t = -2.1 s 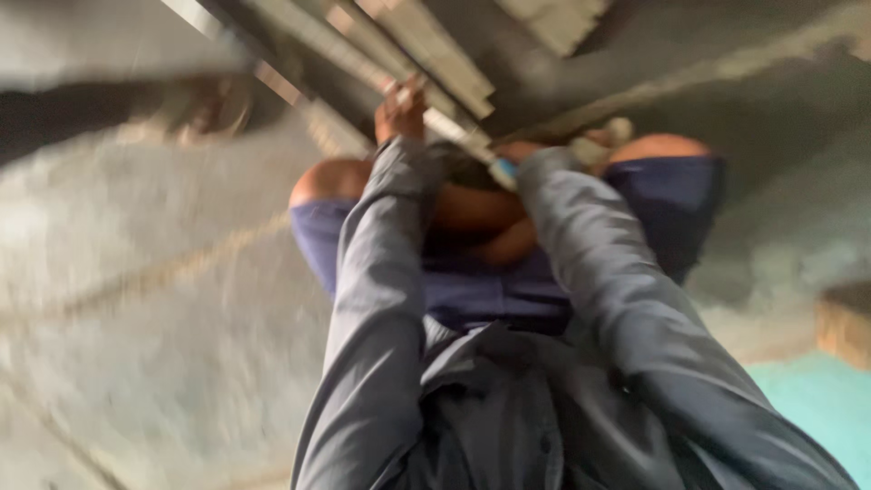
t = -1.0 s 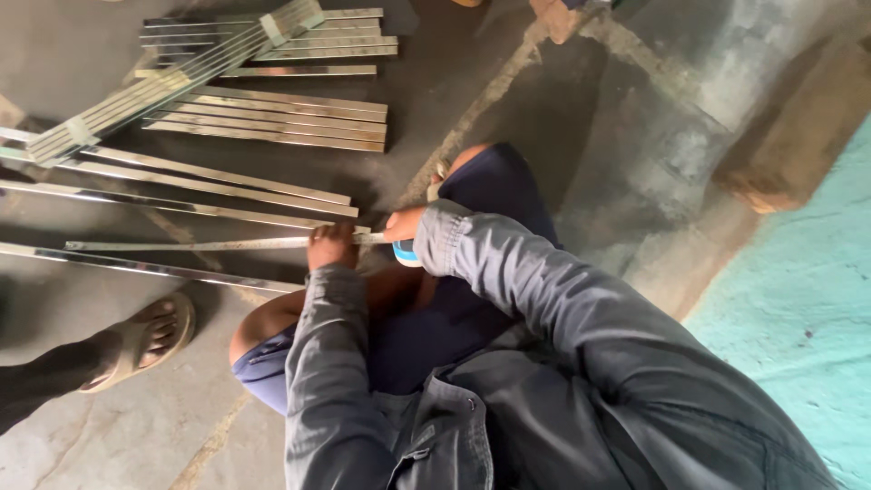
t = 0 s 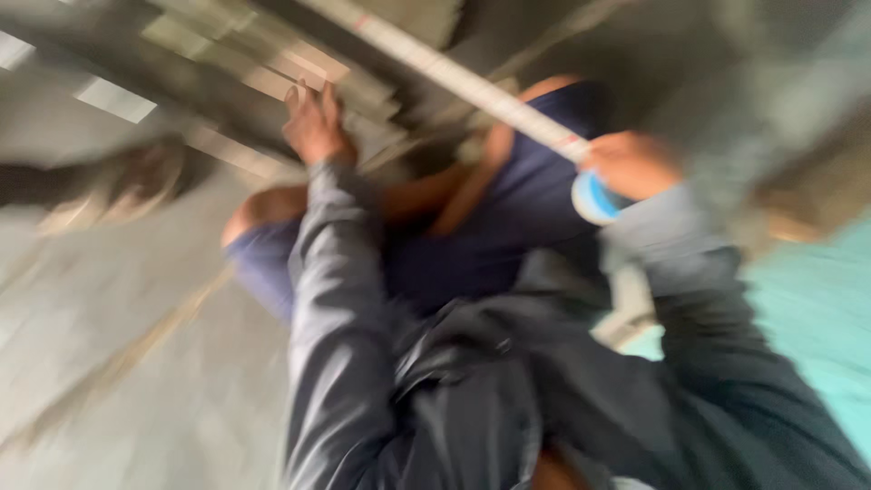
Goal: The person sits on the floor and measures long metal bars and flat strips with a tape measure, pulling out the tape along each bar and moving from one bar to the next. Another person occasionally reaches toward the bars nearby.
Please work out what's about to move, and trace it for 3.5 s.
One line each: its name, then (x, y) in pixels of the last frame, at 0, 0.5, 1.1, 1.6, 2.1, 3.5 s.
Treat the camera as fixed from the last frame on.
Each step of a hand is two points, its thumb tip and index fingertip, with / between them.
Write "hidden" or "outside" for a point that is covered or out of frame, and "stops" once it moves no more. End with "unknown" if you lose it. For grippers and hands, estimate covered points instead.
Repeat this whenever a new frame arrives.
blue and white tape measure: (596, 197) (590, 207) (620, 194) (623, 193) (627, 189) (636, 181)
long shiny metal bar: (218, 57) (209, 33) (219, 65) (219, 101) (264, 112) (264, 112)
long shiny metal bar: outside outside outside outside outside (300, 79)
left hand: (332, 124)/(322, 59) (390, 116)/(391, 108) (360, 117)/(357, 121) (351, 129)/(342, 132) (377, 83)/(382, 46) (375, 93)/(375, 86)
right hand: (584, 155)/(582, 163) (584, 163)/(580, 165) (608, 151)/(605, 151) (616, 148)/(613, 147) (618, 145)/(614, 151) (622, 137)/(616, 147)

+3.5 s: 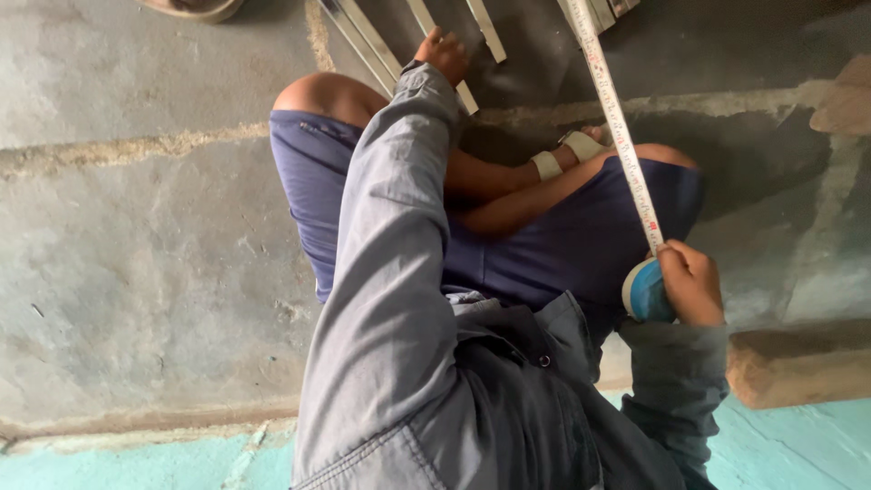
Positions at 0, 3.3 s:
blue and white tape measure: (649, 291) (480, 128)
long shiny metal bar: (423, 18) outside
left hand: (475, 57)/(478, 49) outside
right hand: (664, 249)/(652, 251) (459, 69)/(463, 89)

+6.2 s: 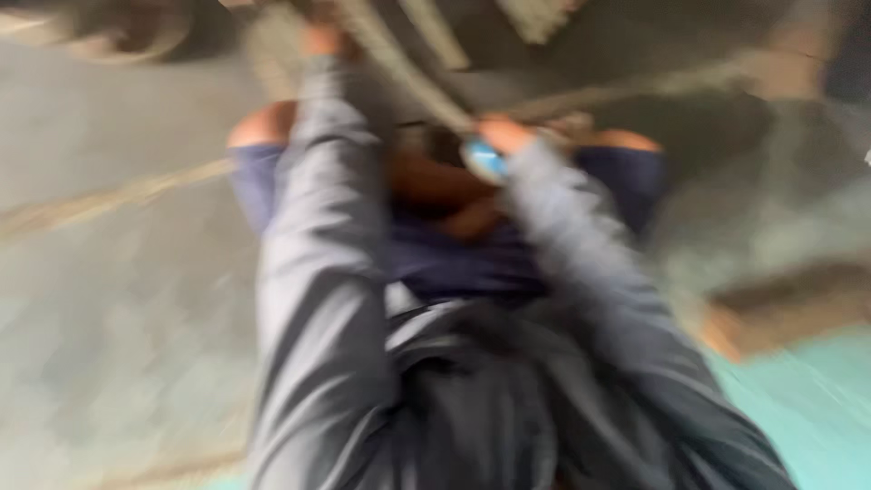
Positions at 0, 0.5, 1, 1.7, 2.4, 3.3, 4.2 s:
blue and white tape measure: (485, 159) (471, 170) (485, 207) (541, 189) (556, 156) (573, 148) (569, 145)
long shiny metal bar: hidden hidden hidden (354, 37) outside outside outside
long shiny metal bar: (430, 27) (430, 27) (430, 27) (430, 27) (430, 27) (430, 27) outside
right hand: (446, 115)/(441, 127) (433, 119)/(446, 138) (444, 158)/(451, 173) (533, 139)/(525, 154) (548, 108)/(535, 116) (577, 97)/(563, 117) (571, 93)/(558, 114)

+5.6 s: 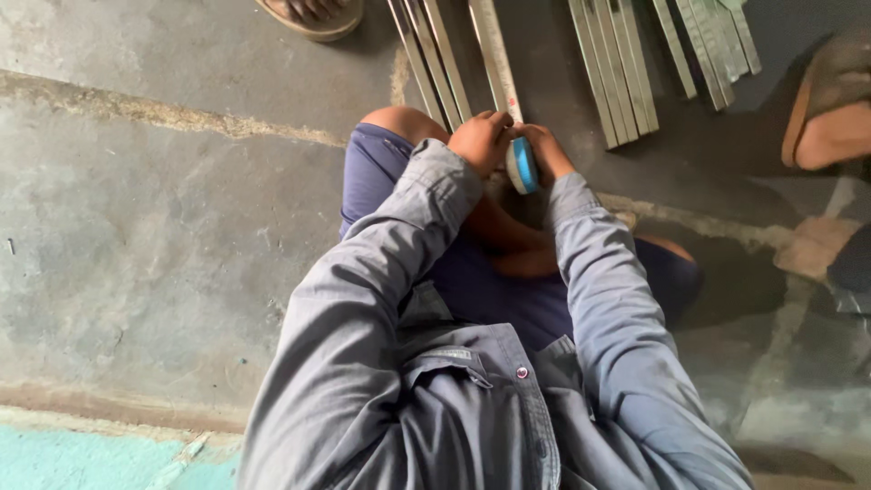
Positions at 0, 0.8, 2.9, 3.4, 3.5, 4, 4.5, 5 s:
blue and white tape measure: (523, 163) (527, 145) hidden hidden hidden (522, 217) (518, 197) (531, 205)
long shiny metal bar: (486, 41) (491, 54) hidden hidden hidden hidden outside outside
left hand: (522, 125)/(517, 118) (524, 102)/(519, 96) unknown
right hand: (503, 102)/(489, 115) (501, 78)/(495, 100) unknown

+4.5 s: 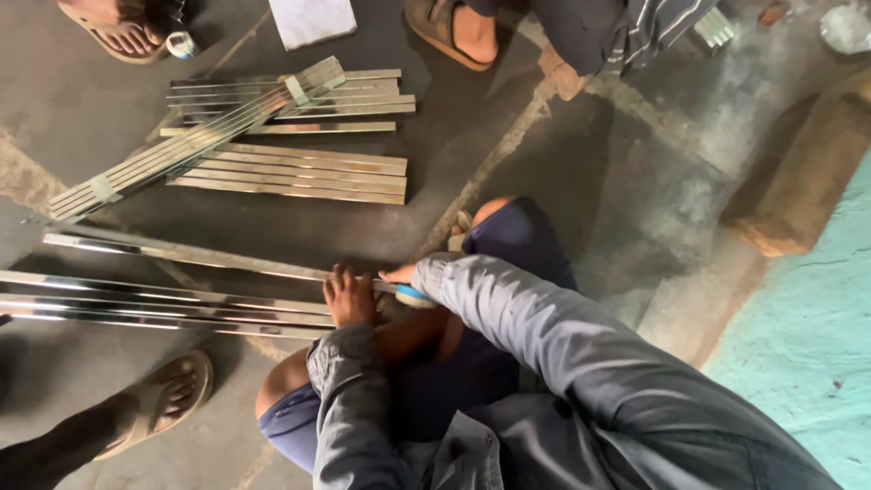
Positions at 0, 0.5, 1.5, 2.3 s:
blue and white tape measure: (414, 295) (425, 289) (442, 267) (459, 256)
long shiny metal bar: (204, 261) (214, 263) (234, 256) (234, 256)
left hand: (373, 275)/(371, 260) (383, 271)/(380, 249) (389, 268)/(361, 233) (393, 291)/(382, 257)
right hand: (345, 285)/(357, 279) (370, 295)/(383, 288) (393, 253)/(394, 253) (412, 239)/(417, 244)

